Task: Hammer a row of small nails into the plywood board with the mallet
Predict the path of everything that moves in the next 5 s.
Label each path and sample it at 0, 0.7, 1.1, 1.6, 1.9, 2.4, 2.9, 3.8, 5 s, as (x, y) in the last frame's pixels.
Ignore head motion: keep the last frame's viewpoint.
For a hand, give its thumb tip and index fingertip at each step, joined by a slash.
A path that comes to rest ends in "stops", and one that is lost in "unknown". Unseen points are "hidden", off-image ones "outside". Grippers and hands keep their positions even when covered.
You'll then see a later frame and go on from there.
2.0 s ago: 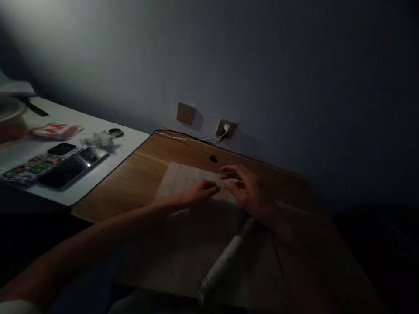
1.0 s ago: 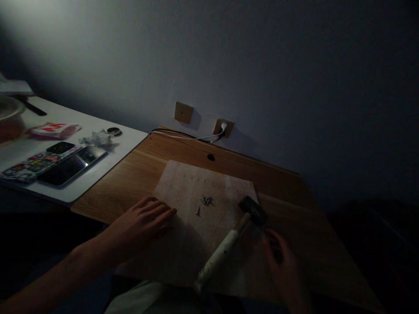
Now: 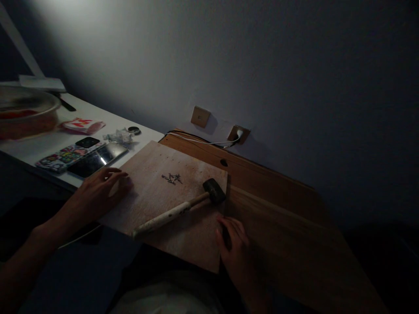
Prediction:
mallet with black head and white-wrapped handle: (183, 207) (246, 253) (250, 259) (262, 265) (285, 276) (285, 262) (283, 256) (278, 244) (275, 244)
plywood board: (173, 197) (216, 228) (219, 230) stops
small metal nail: hidden hidden hidden hidden (238, 196) (259, 197) stops
left hand: (128, 185)/(129, 179) (168, 223)/(177, 218) (203, 215)/(209, 212) (217, 206)/(217, 208) (235, 200)/(238, 203) (254, 198)/(260, 198) (254, 202)/(258, 203) (253, 202)/(263, 198) (257, 198)/(258, 197)
right hand: (219, 229)/(215, 218) (281, 251)/(280, 255) (275, 258)/(271, 253) (262, 261)/(255, 252) (295, 270)/(292, 253) (278, 255)/(292, 243) unknown

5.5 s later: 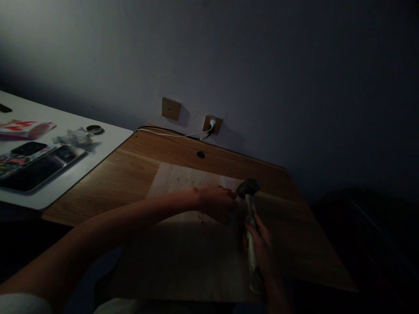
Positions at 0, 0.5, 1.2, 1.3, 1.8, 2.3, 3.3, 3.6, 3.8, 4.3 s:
mallet with black head and white-wrapped handle: (250, 227) (250, 227) (250, 227) (250, 227) (249, 223) (243, 223) (252, 240) (251, 240) (250, 239) (244, 234)
small metal nail: hidden (234, 197) (228, 184) (228, 184) (228, 183) (228, 183) (228, 185) hidden hidden hidden
small metal nail: hidden hidden (223, 220) (223, 220) (223, 220) (223, 220) (222, 192) (222, 185) stops
left hand: (229, 220)/(230, 212) (228, 208)/(228, 206) (222, 186)/(227, 187) (223, 186)/(227, 187) (224, 187)/(229, 186) (222, 189)/(231, 180) (225, 220)/(228, 226) (217, 188)/(222, 191) (214, 185)/(220, 185) (214, 186)/(221, 185)
right hand: (242, 217)/(243, 213) (243, 218)/(243, 212) (242, 218)/(242, 220) (242, 218)/(242, 219) (241, 217)/(240, 216) (236, 216)/(234, 212) (243, 233)/(245, 222) (244, 236)/(246, 224) (244, 236)/(246, 224) (237, 230)/(236, 219)

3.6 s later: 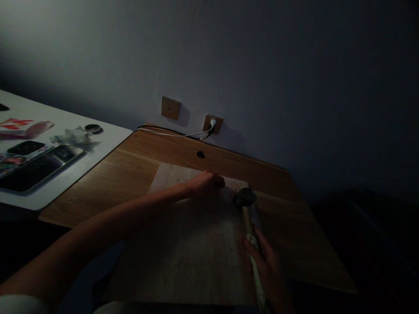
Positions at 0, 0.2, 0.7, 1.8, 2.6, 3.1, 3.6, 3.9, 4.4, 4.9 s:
mallet with black head and white-wrapped handle: (251, 241) (251, 240) (244, 235) (242, 232) (244, 240) (244, 239) (238, 229) (234, 224) (228, 219) (228, 219)
left hand: (217, 189)/(222, 191) (214, 185)/(220, 186) (214, 187)/(221, 185) (209, 197)/(218, 192) (205, 183)/(211, 184) (205, 184)/(211, 184) (206, 184)/(211, 186) (205, 186)/(211, 185) (207, 187)/(213, 178) (206, 185)/(214, 176)
right hand: (245, 237)/(246, 225) (244, 238)/(246, 225) (238, 231)/(237, 220) (235, 226)/(233, 216) (238, 235)/(235, 227) (238, 234)/(235, 229) (233, 225)/(228, 219) (227, 217)/(224, 215) (221, 212)/(218, 205) (222, 213)/(219, 205)

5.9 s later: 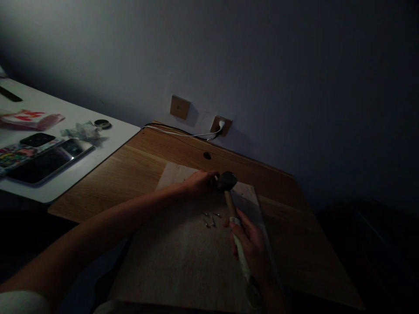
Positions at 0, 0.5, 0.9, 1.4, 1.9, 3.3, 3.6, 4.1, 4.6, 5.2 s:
mallet with black head and white-wrapped handle: (235, 226) (247, 245) (248, 249) (244, 244) (240, 241) (227, 221) (225, 221) (225, 221) (225, 221) (238, 237)
small metal nail: (218, 215) (215, 200) (213, 190) (210, 179) (208, 181) (209, 183) (209, 183) (208, 183) (208, 183) hidden
left hand: (210, 187)/(219, 180) (215, 212)/(217, 209) (218, 204)/(222, 212) (204, 179)/(209, 182) (203, 183)/(206, 184) (205, 185)/(212, 177) (207, 185)/(212, 177) (208, 186)/(212, 178) (208, 184)/(212, 179) (208, 197)/(211, 196)
right hand: (229, 219)/(225, 209) (243, 242)/(238, 230) (243, 245)/(240, 233) (239, 241)/(232, 237) (235, 237)/(231, 226) (220, 213)/(216, 212) (218, 213)/(215, 209) (218, 214)/(214, 209) (218, 213)/(214, 213) (232, 231)/(229, 219)

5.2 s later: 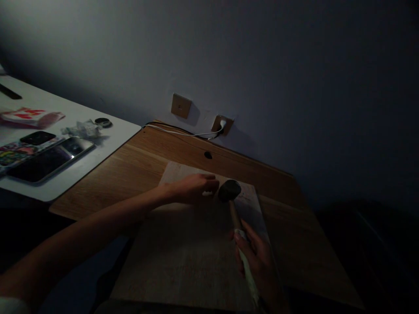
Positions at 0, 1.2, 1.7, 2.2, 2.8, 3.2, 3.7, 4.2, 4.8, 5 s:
mallet with black head and white-wrapped handle: (240, 235) (241, 240) (241, 239) (241, 239) (240, 238) (234, 225) (224, 217) (219, 217) stops
left hand: (210, 196)/(213, 195) (200, 178)/(206, 180) (198, 180)/(203, 181) (197, 181)/(202, 181) (196, 183)/(202, 183) (196, 183)/(202, 183) (197, 184)/(206, 178) (200, 183)/(206, 173) stops
right hand: (234, 230)/(230, 218) (237, 234)/(231, 225) (237, 233)/(232, 224) (236, 233)/(231, 223) (236, 233)/(231, 222) (228, 217)/(222, 212) (218, 207)/(213, 203) (213, 210)/(210, 203) stops

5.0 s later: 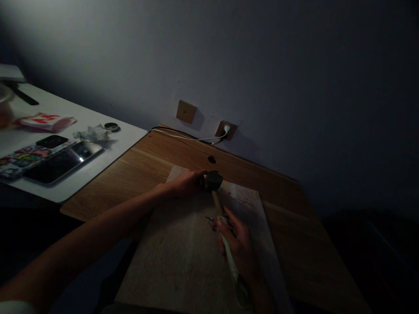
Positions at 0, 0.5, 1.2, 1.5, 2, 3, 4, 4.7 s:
mallet with black head and white-wrapped handle: (223, 225) (241, 242) (232, 241) (230, 233) (218, 223) (231, 225) (231, 230) (212, 220)
small metal nail: (209, 218) (205, 201) (200, 180) (200, 182) (198, 182) hidden (200, 185) hidden
small metal nail: (213, 227) (213, 227) (213, 227) (213, 227) hidden hidden (193, 180) (191, 180)
left hand: (202, 187)/(209, 179) (208, 217)/(213, 218) (194, 181)/(199, 183) (194, 184)/(200, 186) (195, 183)/(204, 174) (203, 211)/(207, 206) (190, 181)/(193, 184) (188, 181)/(196, 173)
right hand: (217, 217)/(213, 210) (236, 235)/(231, 224) (228, 235)/(223, 226) (225, 226)/(220, 220) (211, 213)/(209, 213) (224, 215)/(219, 214) (226, 224)/(220, 225) (204, 210)/(201, 211)

